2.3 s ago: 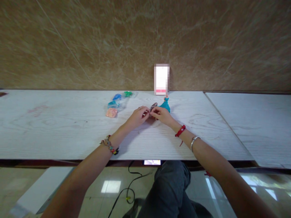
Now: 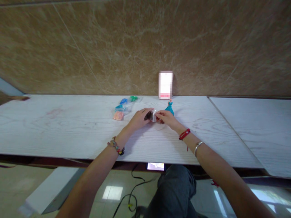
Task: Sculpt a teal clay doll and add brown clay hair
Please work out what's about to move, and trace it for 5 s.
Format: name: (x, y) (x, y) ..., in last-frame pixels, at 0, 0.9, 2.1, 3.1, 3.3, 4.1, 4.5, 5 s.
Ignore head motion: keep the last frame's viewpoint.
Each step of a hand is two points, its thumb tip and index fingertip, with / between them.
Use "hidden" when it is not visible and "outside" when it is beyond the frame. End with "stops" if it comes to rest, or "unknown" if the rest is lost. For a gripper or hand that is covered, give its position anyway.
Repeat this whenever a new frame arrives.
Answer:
left hand: (150, 120)/(154, 109) (151, 120)/(155, 110) (151, 121)/(155, 110) (154, 120)/(152, 120) (155, 121)/(152, 120) (150, 119)/(150, 120) (156, 126)/(156, 111) (153, 122)/(152, 114)
right hand: (155, 115)/(155, 117) (156, 114)/(156, 116) (157, 116)/(156, 115) (154, 116)/(154, 118) (154, 117)/(154, 118) (157, 118)/(160, 123) (157, 118)/(158, 124) (158, 117)/(158, 118)

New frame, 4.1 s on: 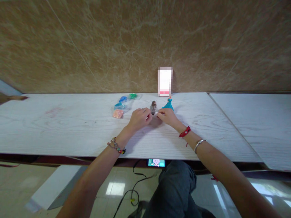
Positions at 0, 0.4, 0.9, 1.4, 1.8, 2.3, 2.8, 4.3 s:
bag of brown clay: (153, 108) (152, 114) (148, 114) (152, 116) (151, 115) (150, 115) (151, 118) (152, 116)
left hand: (150, 116)/(150, 117) (155, 123)/(155, 108) (152, 119)/(151, 111) (155, 120)/(154, 111) (156, 121)/(155, 111) (155, 121)/(152, 111) (156, 125)/(153, 116) (156, 121)/(152, 111)
right hand: (157, 115)/(159, 120) (157, 115)/(158, 121) (157, 113)/(157, 115) (153, 117)/(155, 117) (153, 116)/(155, 116) (155, 116)/(156, 116) (155, 120)/(152, 116) (156, 116)/(155, 115)

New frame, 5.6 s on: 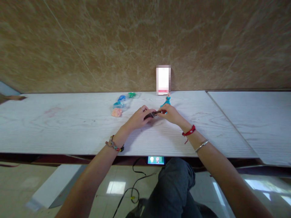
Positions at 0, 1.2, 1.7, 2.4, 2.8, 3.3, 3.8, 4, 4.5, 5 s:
bag of brown clay: (150, 116) (134, 112) (130, 112) stops
small piece of brown clay: (161, 112) (157, 111) (155, 111) (152, 112) (160, 101) (155, 112) (152, 113) stops
left hand: (151, 118)/(156, 111) (136, 110)/(135, 110) (152, 115)/(151, 107) (154, 113)/(153, 114) (138, 104)/(139, 106) (148, 114)/(148, 113) (153, 116)/(152, 114) stops
right hand: (157, 114)/(157, 115) (156, 108)/(159, 112) (156, 112)/(155, 109) (155, 112)/(154, 114) (163, 102)/(163, 102) (156, 114)/(156, 112) (155, 114)/(156, 112) (155, 114)/(156, 113) (156, 113)/(155, 112) (155, 114)/(154, 115)

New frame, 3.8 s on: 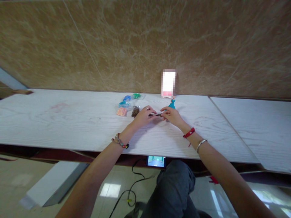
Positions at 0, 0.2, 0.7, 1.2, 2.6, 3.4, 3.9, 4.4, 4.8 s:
small piece of brown clay: (156, 114) (158, 116) (157, 114) (158, 115) (160, 115) (178, 124) (182, 119) stops
left hand: (157, 117)/(157, 115) (157, 119)/(157, 119) (157, 117)/(156, 116) (157, 117)/(156, 117) (154, 112)/(152, 115) (158, 119)/(160, 119) (165, 120)/(166, 119) stops
right hand: (160, 115)/(161, 113) (160, 115)/(160, 114) (160, 114)/(160, 114) (159, 115)/(159, 116) (158, 118)/(155, 118) (174, 125)/(174, 126) (178, 120)/(176, 121) (179, 123)/(174, 123) (182, 123)/(175, 121)

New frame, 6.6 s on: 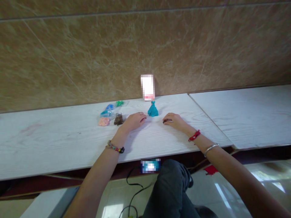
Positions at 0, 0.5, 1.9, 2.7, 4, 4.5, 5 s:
small piece of brown clay: (166, 121) (163, 121) (152, 118) (159, 114) (159, 121) (160, 123) hidden
left hand: (144, 119)/(146, 119) (146, 118)/(149, 119) (153, 119)/(151, 122) (146, 119)/(149, 118) (140, 117)/(140, 113) stops
right hand: (164, 123)/(162, 122) (163, 123)/(160, 122) (153, 119)/(152, 120) (157, 117)/(154, 114) (158, 125)/(156, 125) (160, 126)/(157, 126) (162, 125)/(160, 127)

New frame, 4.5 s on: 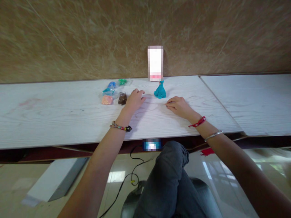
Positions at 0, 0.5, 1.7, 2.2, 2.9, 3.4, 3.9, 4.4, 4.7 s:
small piece of brown clay: (167, 105) hidden (175, 107) (169, 107) (174, 106) stops
right hand: (167, 109)/(164, 109) (169, 108)/(166, 109) (174, 108)/(171, 109) (171, 109)/(168, 109) (173, 108)/(169, 109) stops

